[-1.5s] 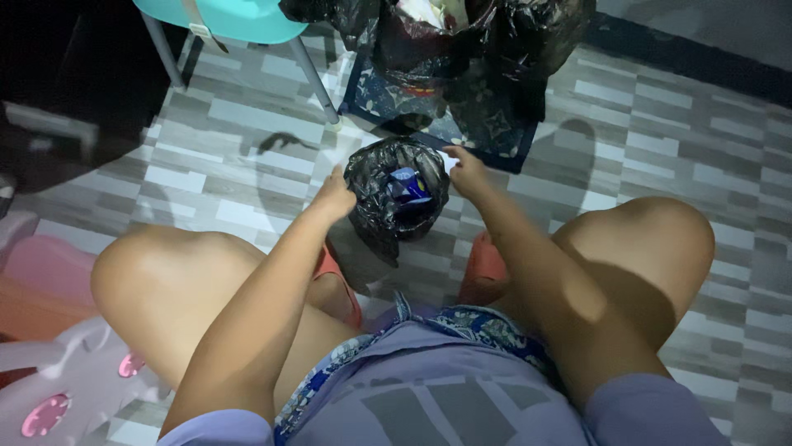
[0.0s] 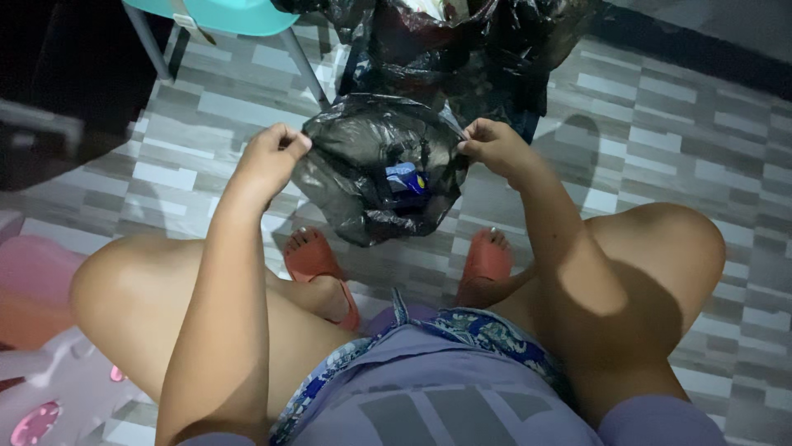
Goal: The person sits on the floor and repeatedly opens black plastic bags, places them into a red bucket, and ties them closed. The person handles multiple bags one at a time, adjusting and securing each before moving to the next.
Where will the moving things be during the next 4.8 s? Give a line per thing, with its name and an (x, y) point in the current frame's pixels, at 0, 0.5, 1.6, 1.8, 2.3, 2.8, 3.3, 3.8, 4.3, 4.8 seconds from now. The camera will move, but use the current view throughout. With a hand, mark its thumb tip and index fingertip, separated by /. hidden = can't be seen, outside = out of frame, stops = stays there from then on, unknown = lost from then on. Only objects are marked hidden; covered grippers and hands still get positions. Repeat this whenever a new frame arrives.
black plastic bag with trash: (384, 170) (390, 180) (389, 194) (389, 189) (391, 190) (390, 184) (375, 173) (403, 166) (401, 171) (398, 178)
left hand: (307, 142)/(301, 145) (360, 154)/(350, 114) (391, 158)/(390, 151) (390, 153)/(391, 145) (372, 149)/(371, 146) (419, 195)/(406, 168) (415, 200)/(429, 190) (412, 200)/(356, 129) (390, 178)/(382, 162) (397, 184)/(390, 137)
right hand: (459, 146)/(464, 142) (432, 143)/(433, 141) (403, 181)/(425, 156) (405, 238)/(427, 222) (433, 194)/(434, 193) (415, 166)/(413, 175) (420, 211)/(387, 163) (432, 148)/(428, 146) (426, 153)/(424, 145) (394, 191)/(382, 177)

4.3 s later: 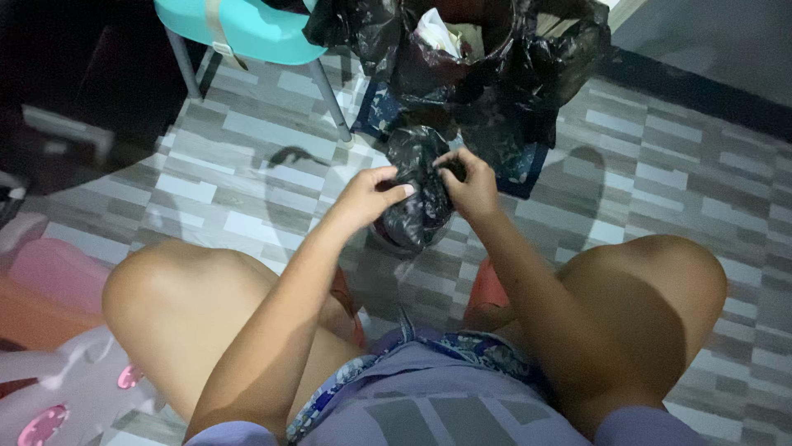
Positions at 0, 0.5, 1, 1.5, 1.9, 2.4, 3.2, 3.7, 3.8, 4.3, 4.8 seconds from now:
black plastic bag with trash: (417, 188) (414, 195) (413, 198) (412, 195) (421, 188) (429, 166) (549, 111) outside outside (745, 281) (728, 294)
left hand: (406, 194)/(399, 179) (412, 201)/(407, 156) (418, 190)/(419, 176) (377, 212)/(379, 187) (373, 213)/(377, 200) (366, 202)/(369, 194) (489, 122)/(497, 91) (715, 158)/(751, 122) (725, 186)/(769, 148) (702, 290)/(741, 265) (685, 304)/(740, 291)
right hand: (441, 172)/(440, 164) (411, 208)/(399, 194) (407, 231)/(405, 184) (441, 197)/(430, 187) (445, 167)/(450, 175) (458, 151)/(456, 155) (567, 100)/(571, 102) (749, 177)/(755, 171) (759, 198)/(766, 193) (738, 311)/(752, 286) (686, 320)/(723, 300)

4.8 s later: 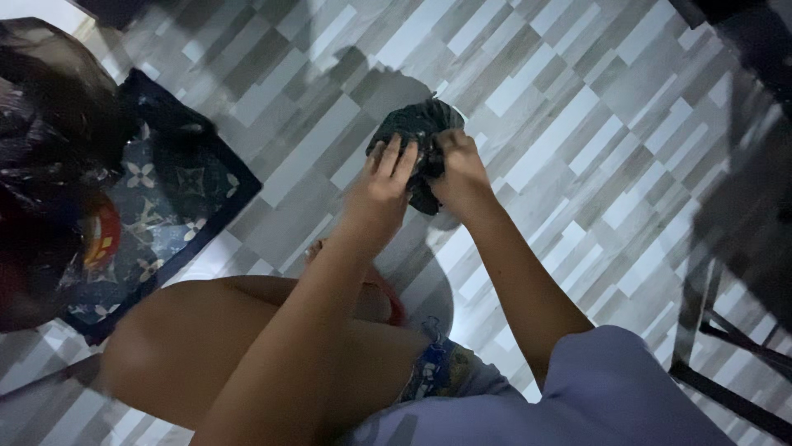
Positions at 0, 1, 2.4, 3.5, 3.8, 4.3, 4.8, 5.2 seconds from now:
black plastic bag with trash: (418, 142) (353, 206) stops
empty black plastic bag: outside outside outside outside outside (52, 430) (32, 399) outside
left hand: (403, 191)/(412, 144) (56, 330)/outside outside outside outside outside outside outside
right hand: (435, 175)/(435, 131) (103, 315)/outside outside outside outside outside (117, 272)/(126, 285) outside

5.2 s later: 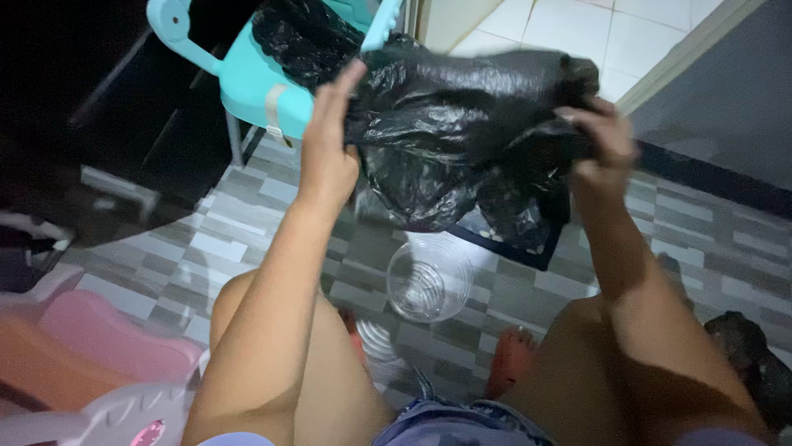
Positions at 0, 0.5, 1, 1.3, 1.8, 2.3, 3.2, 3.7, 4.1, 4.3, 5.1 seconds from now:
empty black plastic bag: (458, 130) (454, 202) (433, 241) (432, 222) (423, 213) (477, 171) (409, 171) (438, 210) (434, 246) (425, 242) (427, 261)
left hand: (349, 140)/(358, 86) (346, 138)/(360, 128) (458, 219)/(459, 162) (442, 197)/(460, 179) (417, 176)/(431, 139) (429, 195)/(382, 149) (380, 142)/(376, 129) (428, 213)/(439, 202) (438, 237)/(442, 229) (427, 230)/(420, 225) (409, 230)/(406, 229)
right hand: (576, 153)/(568, 134) (561, 164)/(546, 153) (474, 211)/(456, 187) (477, 242)/(484, 140) (462, 237)/(467, 224) (487, 190)/(488, 177) (482, 241)/(479, 216) (466, 276)/(451, 251) (407, 268)/(397, 249) (397, 250)/(390, 236) (470, 293)/(474, 296)

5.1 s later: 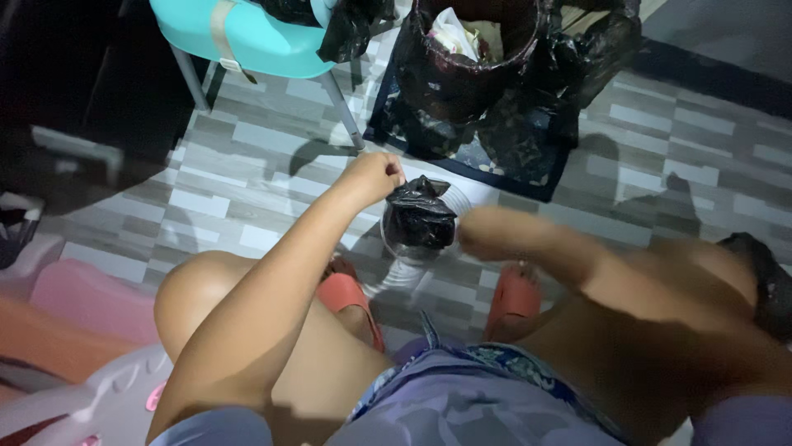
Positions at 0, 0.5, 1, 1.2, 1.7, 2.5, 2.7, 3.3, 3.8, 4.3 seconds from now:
left hand: (400, 181)/(396, 179) (406, 206)/(395, 203) (379, 204)/(376, 192) (385, 216)/(387, 213) (402, 218)/(397, 212) (382, 188)/(408, 162) (384, 192)/(414, 161) (373, 201)/(385, 182) (361, 198)/(378, 169) (354, 171)/(360, 165)
right hand: (467, 245)/(472, 247) (438, 237)/(429, 221) (430, 261)/(451, 254) (431, 215)/(441, 212) (437, 212)/(436, 206) (414, 239)/(404, 231) (396, 219)/(392, 212) (438, 207)/(440, 205) (452, 184)/(453, 178) (478, 161)/(473, 159)

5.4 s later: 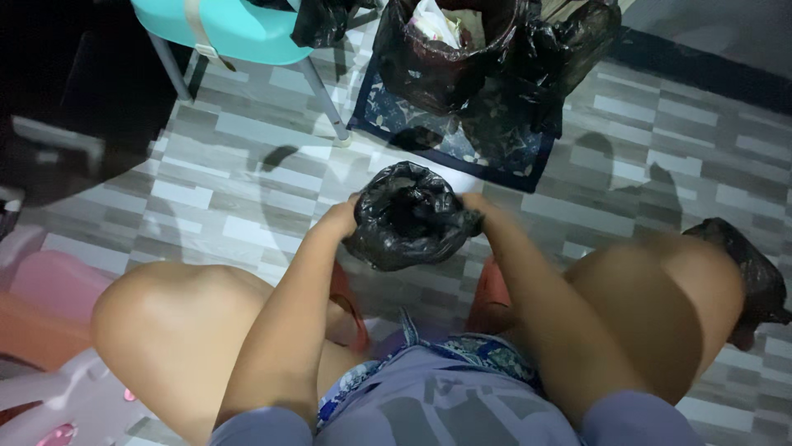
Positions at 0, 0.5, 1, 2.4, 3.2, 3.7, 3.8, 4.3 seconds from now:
empty black plastic bag: (411, 217) (415, 226) (420, 206) (442, 120) (415, 126) (420, 123) (417, 125) (409, 106)
clear plastic container: (411, 221) (415, 229) (420, 212) (439, 124) (415, 132) (418, 129) (415, 131) (406, 115)
left hand: (357, 221)/(361, 195) (365, 202)/(344, 198) (365, 186)/(358, 168) (410, 167)/(389, 156) (365, 158)/(374, 157) (365, 160)/(382, 162) (369, 164)/(386, 166) (355, 155)/(371, 160)
right hand: (456, 216)/(454, 202) (451, 192)/(469, 194) (463, 184)/(474, 163) (516, 119)/(538, 94) (477, 145)/(486, 95) (507, 115)/(511, 91) (481, 131)/(487, 110) (483, 163)/(476, 165)

